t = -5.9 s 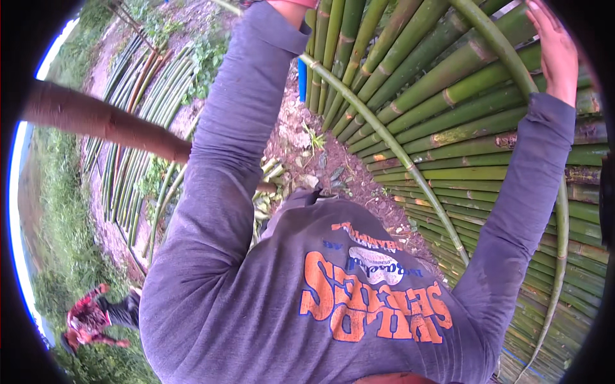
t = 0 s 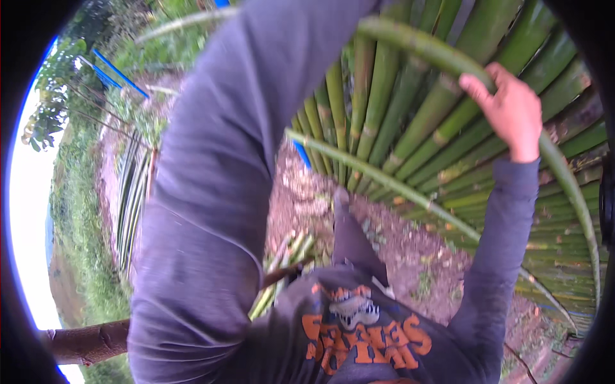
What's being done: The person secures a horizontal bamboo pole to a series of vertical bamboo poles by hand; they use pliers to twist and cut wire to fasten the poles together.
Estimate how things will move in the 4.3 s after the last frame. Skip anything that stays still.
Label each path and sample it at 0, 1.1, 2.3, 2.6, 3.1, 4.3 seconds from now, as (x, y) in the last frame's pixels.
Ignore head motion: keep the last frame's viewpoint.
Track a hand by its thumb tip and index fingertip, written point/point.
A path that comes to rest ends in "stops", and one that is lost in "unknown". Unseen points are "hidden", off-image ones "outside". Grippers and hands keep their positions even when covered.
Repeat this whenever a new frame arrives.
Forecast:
right hand: (460, 80)/(489, 75) (449, 92)/(483, 91) (444, 93)/(478, 91) (448, 90)/(481, 89) (449, 88)/(485, 86) (442, 88)/(479, 91)

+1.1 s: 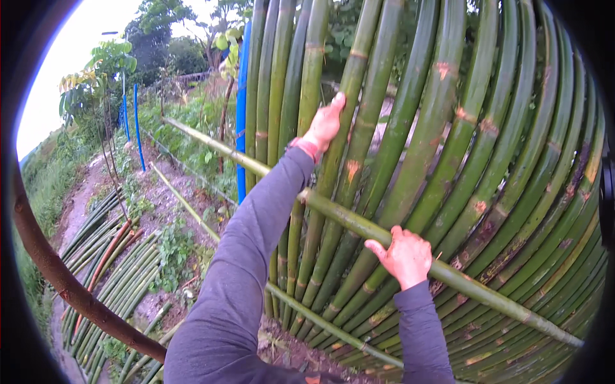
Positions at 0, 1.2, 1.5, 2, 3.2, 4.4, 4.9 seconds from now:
olive-green bamboo pole: (311, 86) (311, 86) (311, 86) (303, 122) (319, 95) (307, 113) (307, 113)
green bamboo pole with brown joints: (350, 86) (344, 98) (346, 92) (346, 92) (346, 92) (342, 104) (316, 175)
left hand: (341, 96)/(353, 114) (346, 125)/(332, 118) (338, 123)/(316, 113) (324, 118)/(308, 107) (320, 96)/(328, 108) (361, 111)/(320, 73) (347, 98)/(326, 66)
right hand: (369, 245)/(398, 241) (365, 246)/(394, 241) (368, 243)/(397, 239) (369, 242)/(399, 237) (364, 242)/(395, 241) (364, 247)/(396, 242) (356, 191)/(374, 175)

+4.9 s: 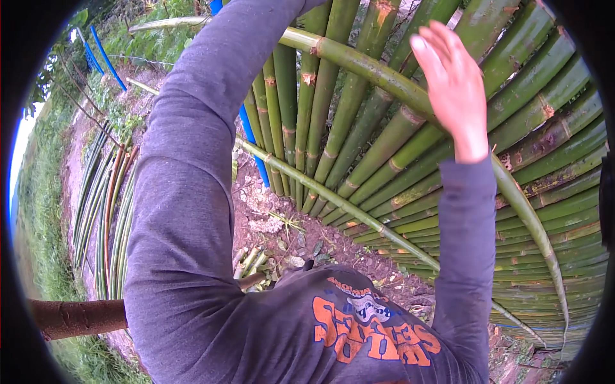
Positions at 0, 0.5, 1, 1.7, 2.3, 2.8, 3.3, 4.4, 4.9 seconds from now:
green bamboo pole with brown joints: (340, 24) (320, 77) stops
green bamboo pole with orange scar: (381, 19) (351, 86) (360, 40) hidden hidden hidden hidden hidden hidden
dark green bamboo pole: (419, 34) (419, 34) (433, 17) outside (423, 11) (423, 18) (364, 94) stops
thick green bamboo pole: (480, 34) (480, 34) (480, 34) (480, 34) (480, 34) (491, 45) (429, 67) (476, 88) (476, 88)
bright green bamboo pole: (514, 53) (514, 53) (514, 53) (514, 53) (514, 53) (514, 53) hidden (519, 44) (451, 101)
right hand: (414, 43)/(433, 30) outside outside (416, 21)/(439, 20) (386, 19)/(417, 13) (460, 63)/(477, 55) (435, 56)/(435, 41) (492, 85)/(514, 78) (492, 71)/(498, 56)

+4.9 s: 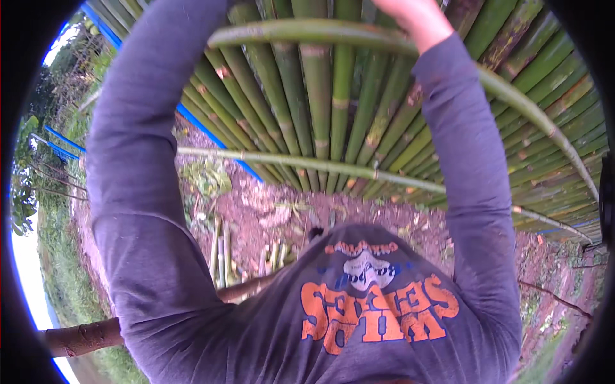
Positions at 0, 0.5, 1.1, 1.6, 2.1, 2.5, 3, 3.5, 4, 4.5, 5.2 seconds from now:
bright green bamboo pole: (347, 14) (359, 2) outside hidden hidden hidden hidden hidden hidden hidden hidden
right hand: outside (442, 1)/outside outside (510, 62)/(487, 37) (452, 141)/(447, 124) (402, 100)/(407, 75) (425, 157)/(415, 148) (371, 286)/(368, 286) (373, 292)/(377, 293) (430, 281)/(428, 283) (446, 284)/(444, 284)

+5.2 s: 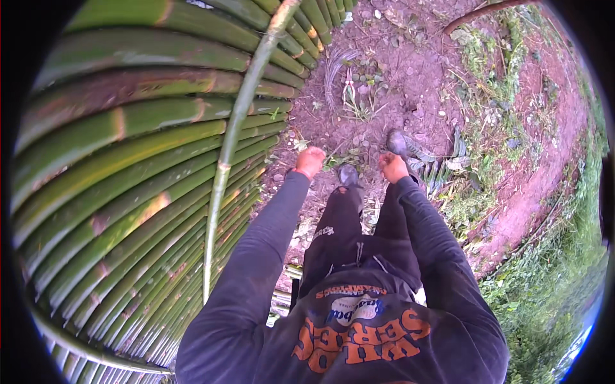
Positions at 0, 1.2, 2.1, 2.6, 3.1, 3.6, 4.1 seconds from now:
red-handled pliers: (349, 88) (351, 84) (387, 160) (404, 196) (314, 270) (255, 323) (235, 335)
bundle of tie wires: (332, 73) (329, 70) (332, 137) (287, 229) (271, 251) stops
single piece of tie wire: hidden hidden hidden hidden (265, 261) (272, 304) (216, 322)
left hand: (329, 151)/(328, 153) (335, 77)/(320, 71) (327, 156)/(319, 149) (278, 246)/(278, 242) (267, 266)/(261, 258) (276, 309)/(278, 302) (217, 326)/(212, 320)
right hand: (385, 160)/(385, 158) (345, 92)/(353, 93) (393, 155)/(387, 157) (405, 183)/(406, 182) (322, 261)/(317, 252) (265, 315)/(270, 304) (236, 323)/(236, 318)

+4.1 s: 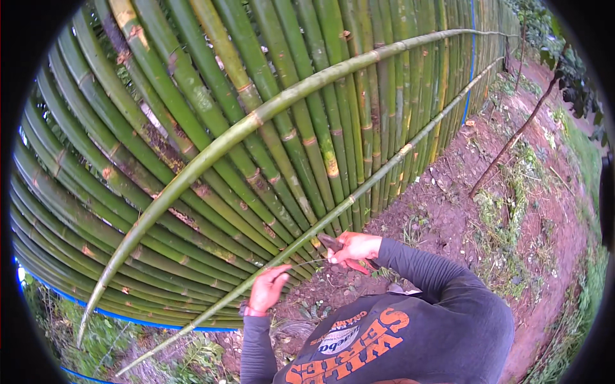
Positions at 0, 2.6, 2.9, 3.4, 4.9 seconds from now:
red-handled pliers: (341, 252) (356, 192) (346, 192) (314, 158) (326, 98)
single piece of tie wire: (300, 264) (275, 84) (274, 86) (272, 86) (289, 104)
left hand: (286, 277)/(288, 268) (267, 77)/(271, 79) (265, 78)/(271, 80) (266, 79)/(270, 82) (299, 111)/(300, 113)
right hand: (331, 261)/(331, 261) (338, 185)/(334, 190) (356, 209)/(337, 197) (325, 173)/(308, 160) (346, 88)/(312, 92)

